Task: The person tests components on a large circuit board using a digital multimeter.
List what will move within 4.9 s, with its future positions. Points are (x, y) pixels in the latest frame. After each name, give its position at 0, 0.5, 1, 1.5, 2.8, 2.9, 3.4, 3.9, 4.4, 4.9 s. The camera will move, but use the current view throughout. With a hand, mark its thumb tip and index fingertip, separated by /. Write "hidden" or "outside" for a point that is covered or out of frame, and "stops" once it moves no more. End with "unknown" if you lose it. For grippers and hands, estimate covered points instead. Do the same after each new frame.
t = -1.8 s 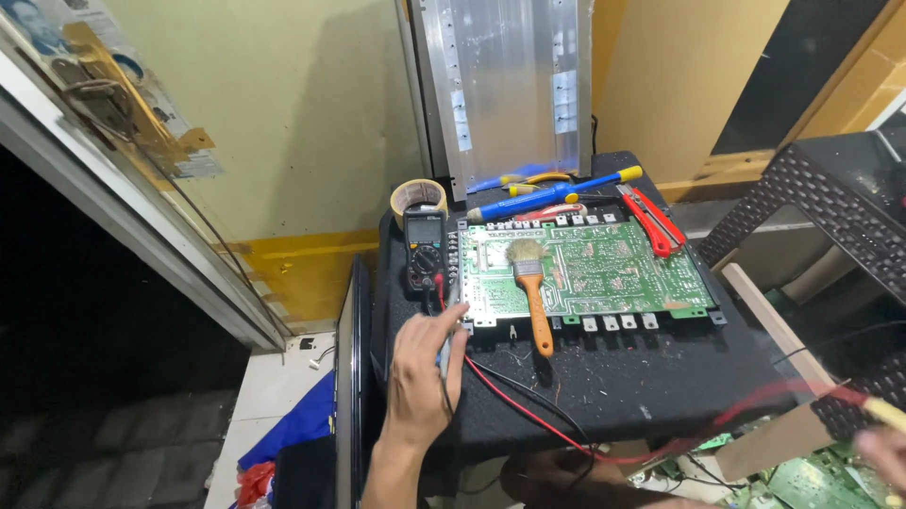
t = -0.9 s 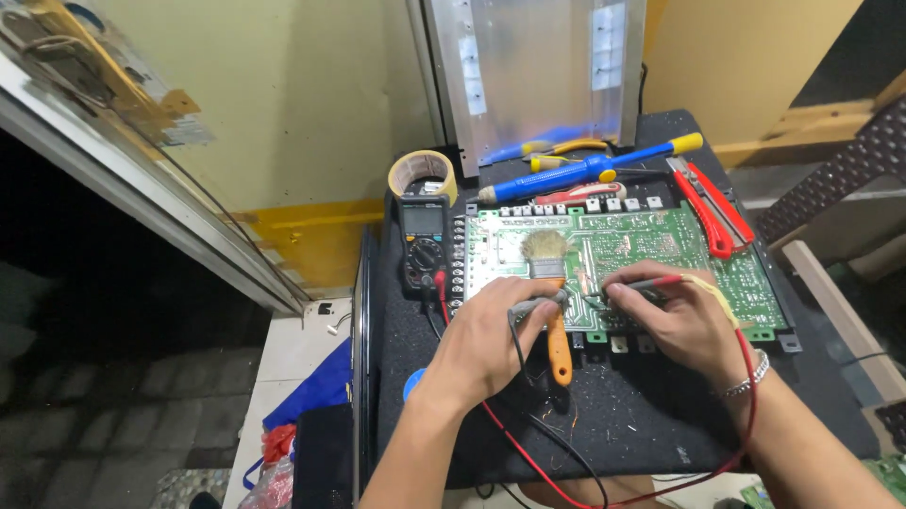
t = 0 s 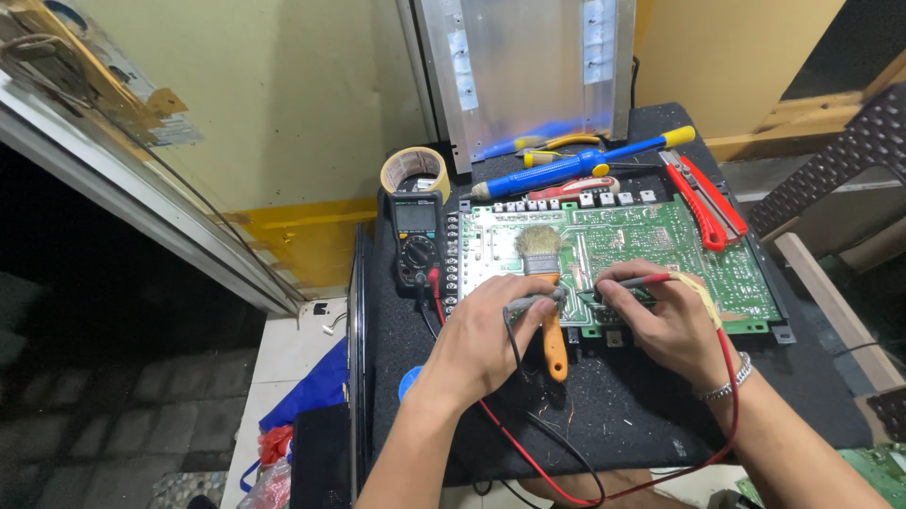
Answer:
right hand: (607, 289)/(602, 277) (602, 288)/(600, 280) (599, 278)/(598, 274) (601, 283)/(597, 276) (607, 281)/(603, 278) (608, 283)/(604, 277) (613, 276)/(611, 255) (616, 279)/(610, 261) stops

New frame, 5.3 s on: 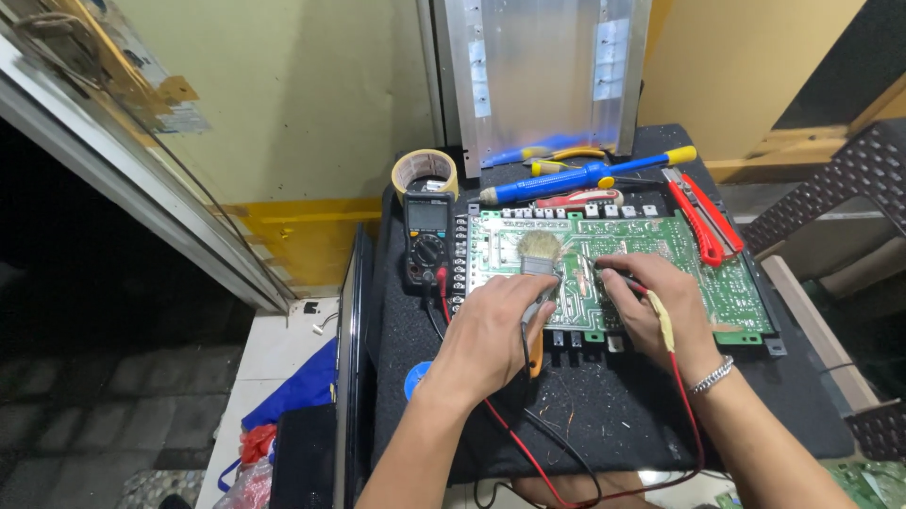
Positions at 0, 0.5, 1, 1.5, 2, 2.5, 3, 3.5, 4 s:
grey multimeter probe with black lead: (538, 301) (537, 303) (537, 303) (537, 306) (544, 308) (535, 241) stops
red multimeter probe with taped lead: (630, 283) (635, 279) (641, 278) (610, 288) (656, 232) (640, 236) stops
left hand: (550, 306)/(550, 280) (550, 308)/(551, 284) (550, 309)/(550, 281) (550, 308)/(550, 281) (558, 304)/(561, 271) (558, 239)/(553, 218) (547, 245)/(543, 224) stops
right hand: (606, 275)/(604, 259) (608, 271)/(605, 257) (612, 270)/(608, 257) (588, 277)/(581, 236) (627, 221)/(617, 191) (600, 236)/(599, 226) (598, 239)/(607, 242) stops

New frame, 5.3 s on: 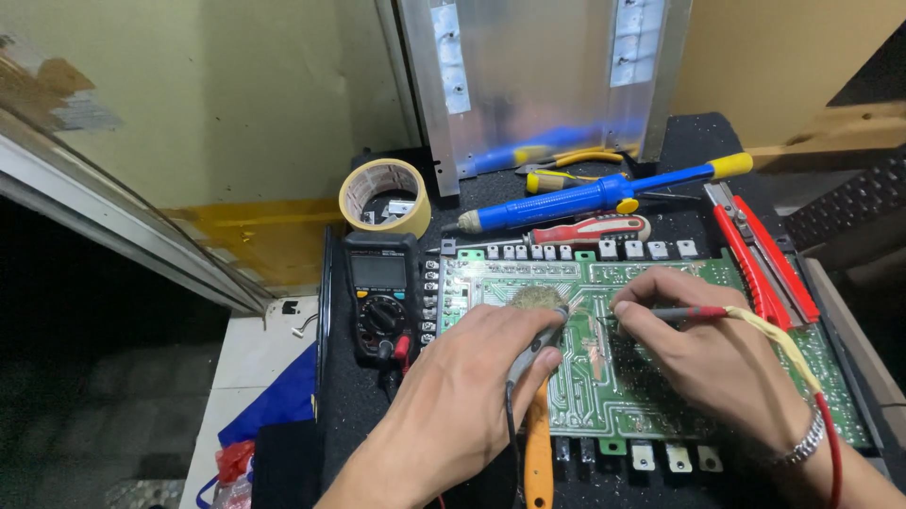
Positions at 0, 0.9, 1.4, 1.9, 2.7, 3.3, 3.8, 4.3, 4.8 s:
red multimeter probe with taped lead: (682, 312) (676, 319) (669, 333) (687, 354) (686, 331) stops
right hand: (620, 307)/(623, 310) (620, 308)/(622, 304) (610, 317)/(608, 269) (628, 319)/(609, 291) (630, 318)/(630, 311) (622, 318)/(632, 320) (629, 324)/(632, 326) stops

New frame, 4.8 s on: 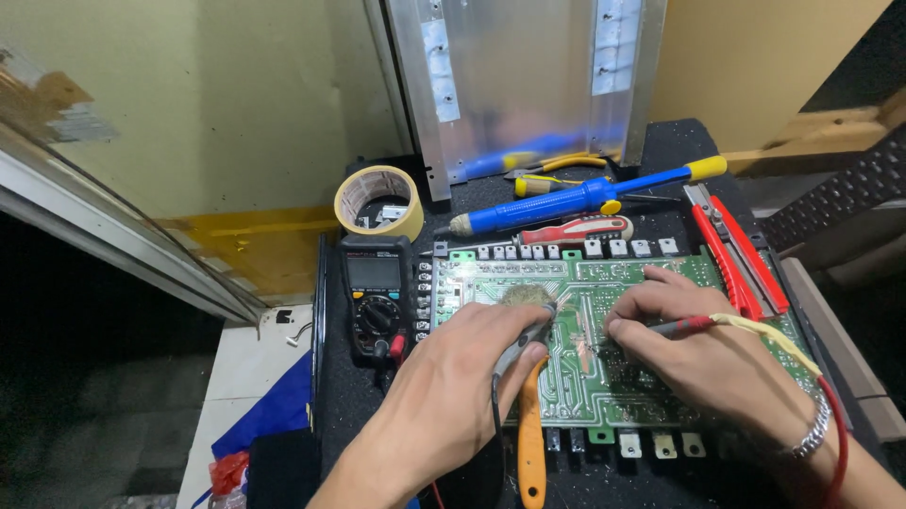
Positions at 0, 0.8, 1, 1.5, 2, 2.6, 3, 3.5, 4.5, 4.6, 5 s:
red multimeter probe with taped lead: (675, 327) (678, 324) (677, 327) (679, 326) (686, 321) (680, 319) (667, 313) (657, 292) (648, 294) (648, 293) (667, 287)
right hand: (617, 324)/(620, 326) (618, 327)/(623, 328) (615, 327)/(625, 332) (620, 326)/(627, 327) (623, 315)/(631, 319) (616, 315)/(624, 312) (611, 298)/(622, 296) (628, 288)/(619, 267) (623, 288)/(609, 270) (622, 289)/(611, 270) (642, 280)/(632, 263)

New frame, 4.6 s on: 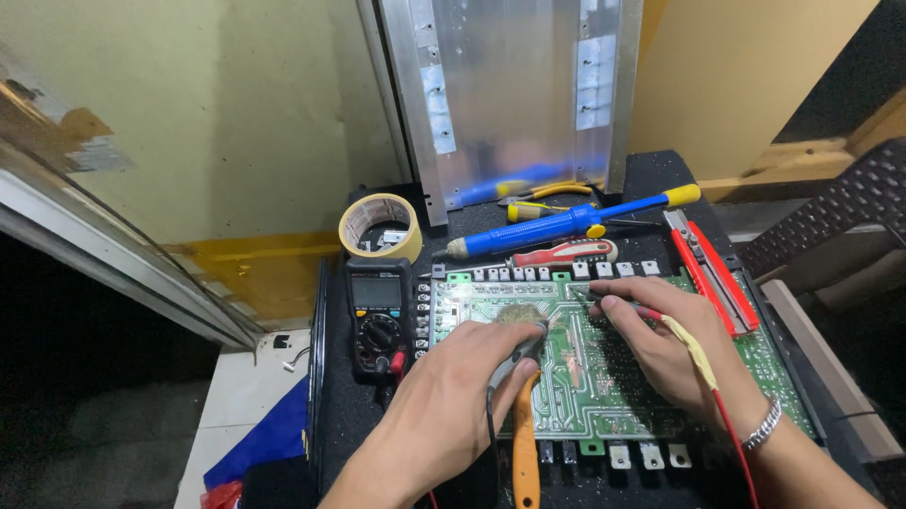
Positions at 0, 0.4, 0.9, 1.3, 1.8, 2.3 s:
red multimeter probe with taped lead: (634, 307) (651, 301) (643, 309) (653, 304) (657, 304) (649, 310)
right hand: (610, 303)/(600, 286) (627, 295)/(618, 279) (619, 302)/(612, 287) (629, 298)/(620, 285) (632, 296)/(621, 286) (618, 299)/(618, 290)

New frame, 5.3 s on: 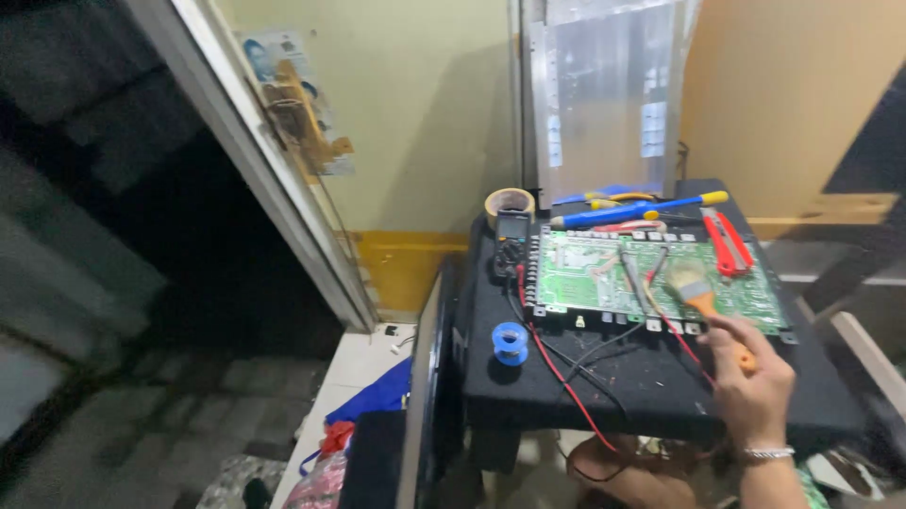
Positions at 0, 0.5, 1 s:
paintbrush with orange handle: (708, 311) (704, 317) (762, 343)
right hand: (718, 329)/(715, 319) (721, 338)/(716, 326) (800, 375)/(780, 367)

